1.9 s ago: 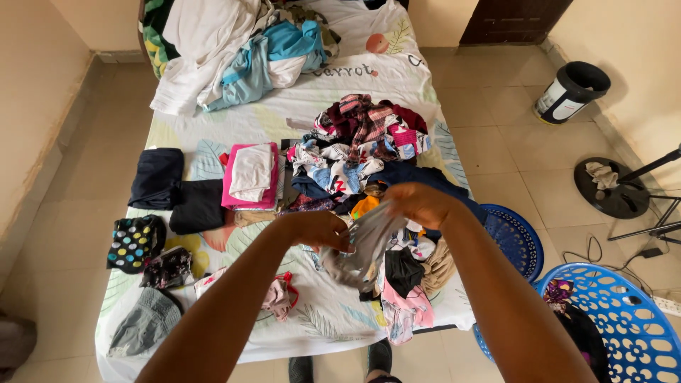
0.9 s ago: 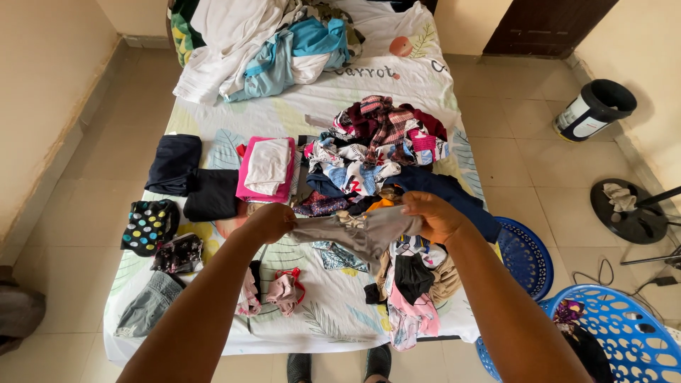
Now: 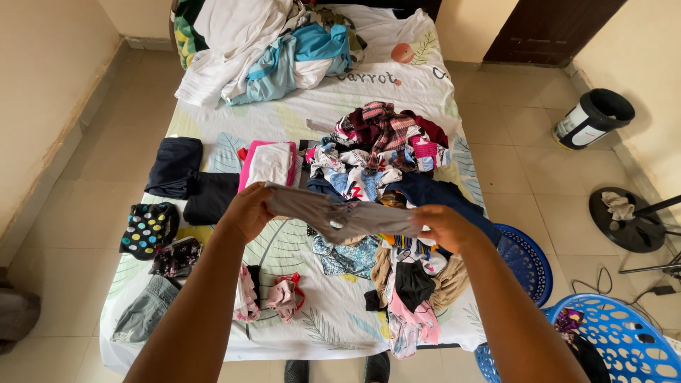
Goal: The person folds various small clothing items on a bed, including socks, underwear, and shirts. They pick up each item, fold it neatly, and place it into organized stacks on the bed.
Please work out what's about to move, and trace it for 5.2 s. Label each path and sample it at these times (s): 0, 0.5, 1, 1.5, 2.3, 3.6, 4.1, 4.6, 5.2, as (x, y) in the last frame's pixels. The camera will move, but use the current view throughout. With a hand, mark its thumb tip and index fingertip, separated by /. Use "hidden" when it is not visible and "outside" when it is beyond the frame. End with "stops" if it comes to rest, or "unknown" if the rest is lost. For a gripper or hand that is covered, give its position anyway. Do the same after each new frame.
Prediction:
grey underwear: (340, 217) (344, 215) (342, 201) (358, 230) (377, 210) (254, 298) (274, 313) (286, 303) (286, 303)
long beige tights: (381, 269) (381, 269) (381, 269) (381, 269) (381, 269) (381, 269) (381, 269) (385, 265) (399, 295)
left hand: (269, 189)/(276, 186) (281, 195)/(284, 197) (350, 211)/(350, 204) (343, 233)/(338, 211) (341, 242)/(329, 233) (238, 306)/(240, 303) (271, 286)/(275, 284) (348, 287)/(351, 288) (385, 338)/(391, 338)
right hand: (416, 216)/(410, 215) (409, 212)/(405, 205) (355, 204)/(347, 201) (356, 218)/(364, 216) (380, 202)/(384, 207) (272, 302)/(278, 285) (284, 306)/(285, 302) (369, 288)/(376, 276) (400, 276)/(393, 282)

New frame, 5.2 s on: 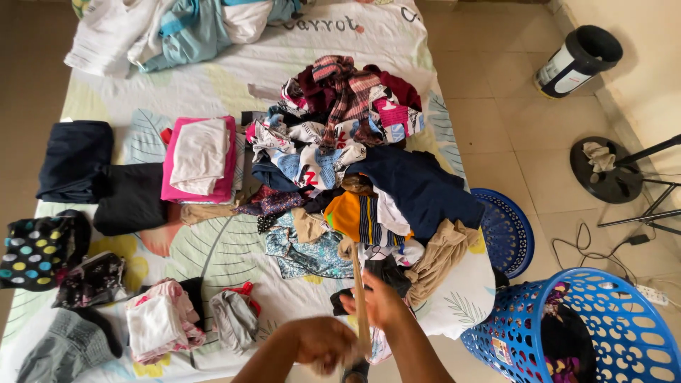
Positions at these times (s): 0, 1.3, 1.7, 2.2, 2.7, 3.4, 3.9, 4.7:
long beige tights: (361, 303) (294, 329) (285, 303) (356, 264) (321, 298) (315, 274) (334, 295) (338, 306)
left hand: (345, 355)/(353, 353) (309, 274)/(316, 284) (297, 272)/(307, 274) (318, 343)/(327, 335) (332, 363)/(334, 370) (287, 242)/(288, 244) (333, 291)/(340, 279) (343, 280)/(334, 270)
right hand: (363, 275)/(355, 283) (287, 337)/(279, 328) (295, 331)/(300, 265) (333, 286)/(330, 284) (323, 298)/(329, 288) (373, 303)/(377, 285) (361, 279)/(355, 251) (390, 243)/(391, 221)

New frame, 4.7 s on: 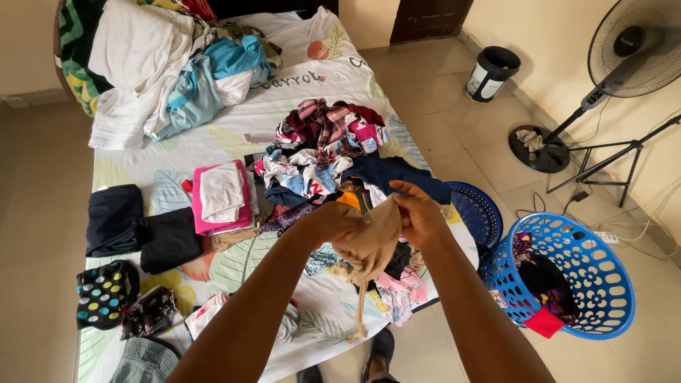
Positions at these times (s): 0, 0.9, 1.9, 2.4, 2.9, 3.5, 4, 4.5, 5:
long beige tights: (372, 240) (315, 184) (353, 239) (368, 241) (341, 247) (366, 231) (365, 221) (346, 253) (350, 228)
left hand: (370, 226)/(361, 226) (259, 118)/(264, 116) (307, 237)/(305, 235) (304, 241)/(298, 238) (333, 226)/(345, 203) (341, 220)/(334, 215) (339, 190)/(346, 180) (337, 225)/(344, 219) (350, 178)/(356, 178)
right hand: (394, 193)/(391, 182) (433, 283)/(443, 283) (418, 240)/(420, 239) (467, 205)/(465, 213) (400, 251)/(400, 230) (396, 202)/(388, 189) (410, 183)/(394, 183) (372, 242)/(366, 232) (365, 178)/(366, 187)

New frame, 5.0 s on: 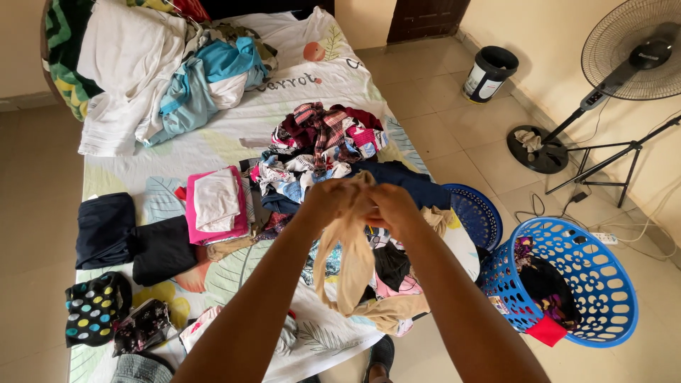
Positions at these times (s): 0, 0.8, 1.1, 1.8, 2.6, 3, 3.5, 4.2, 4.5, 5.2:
long beige tights: (349, 239) (355, 233) (352, 219) (341, 216) (331, 202) (316, 212) (328, 220) (336, 202) (329, 219) (335, 251)
left hand: (348, 188)/(355, 187) (342, 206)/(358, 207) (327, 177)/(345, 179) (329, 174)/(345, 173) (317, 159)/(333, 157) (282, 163)/(299, 169) (284, 193)/(327, 197) (335, 231)/(333, 227) (304, 212)/(315, 211) (332, 224)/(335, 222)
right hand: (364, 188)/(365, 197) (373, 189)/(364, 189) (374, 212)/(362, 214) (372, 196)/(369, 199) (357, 191)/(349, 183) (342, 193)/(330, 200) (359, 152)/(323, 168) (376, 141)/(343, 152) (420, 179)/(383, 194) (345, 237)/(337, 230)

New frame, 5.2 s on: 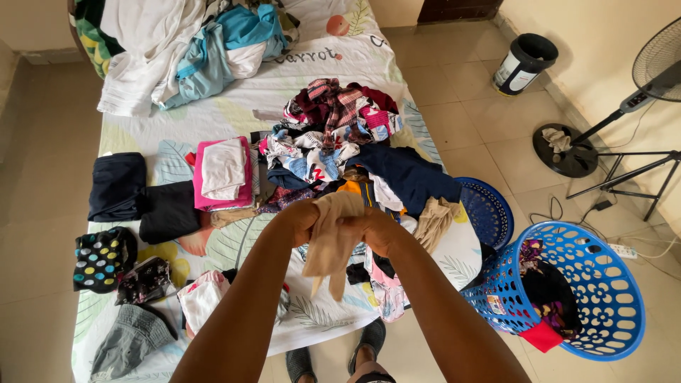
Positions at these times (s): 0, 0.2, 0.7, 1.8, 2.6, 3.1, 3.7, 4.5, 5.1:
long beige tights: (333, 234) (353, 218) (342, 229) (274, 249) (186, 308) (189, 304) (193, 308) stops
small beige tights: (435, 221) (435, 221) (435, 221) (435, 221) (435, 221) (435, 221) (435, 221) (445, 227) (418, 218)
left hand: (334, 207)/(337, 206) (306, 205)/(309, 212) (311, 195)/(347, 210) (233, 271)/(260, 290) (178, 316)/(174, 314) (181, 321)/(178, 314) (212, 272)/(223, 264) (415, 223)/(420, 228) (410, 213)/(410, 213)
right hand: (344, 222)/(338, 214) (364, 196)/(366, 193) (354, 207)/(349, 202) (282, 232)/(277, 229) (188, 303)/(189, 297) (194, 330)/(177, 310) (254, 282)/(250, 274) (419, 244)/(419, 241) (431, 230)/(418, 229)

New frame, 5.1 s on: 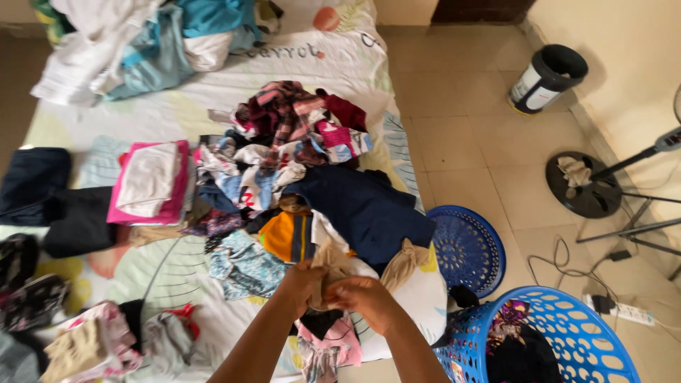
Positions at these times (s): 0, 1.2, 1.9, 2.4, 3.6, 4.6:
small beige tights: (334, 271) outside outside outside (99, 374) outside
left hand: (324, 264)/(328, 262) outside outside outside/(40, 361) (35, 357)/(46, 343) outside/(30, 318)
right hand: (343, 292)/(332, 285) outside outside/(57, 370) outside (153, 319)/(157, 311) outside

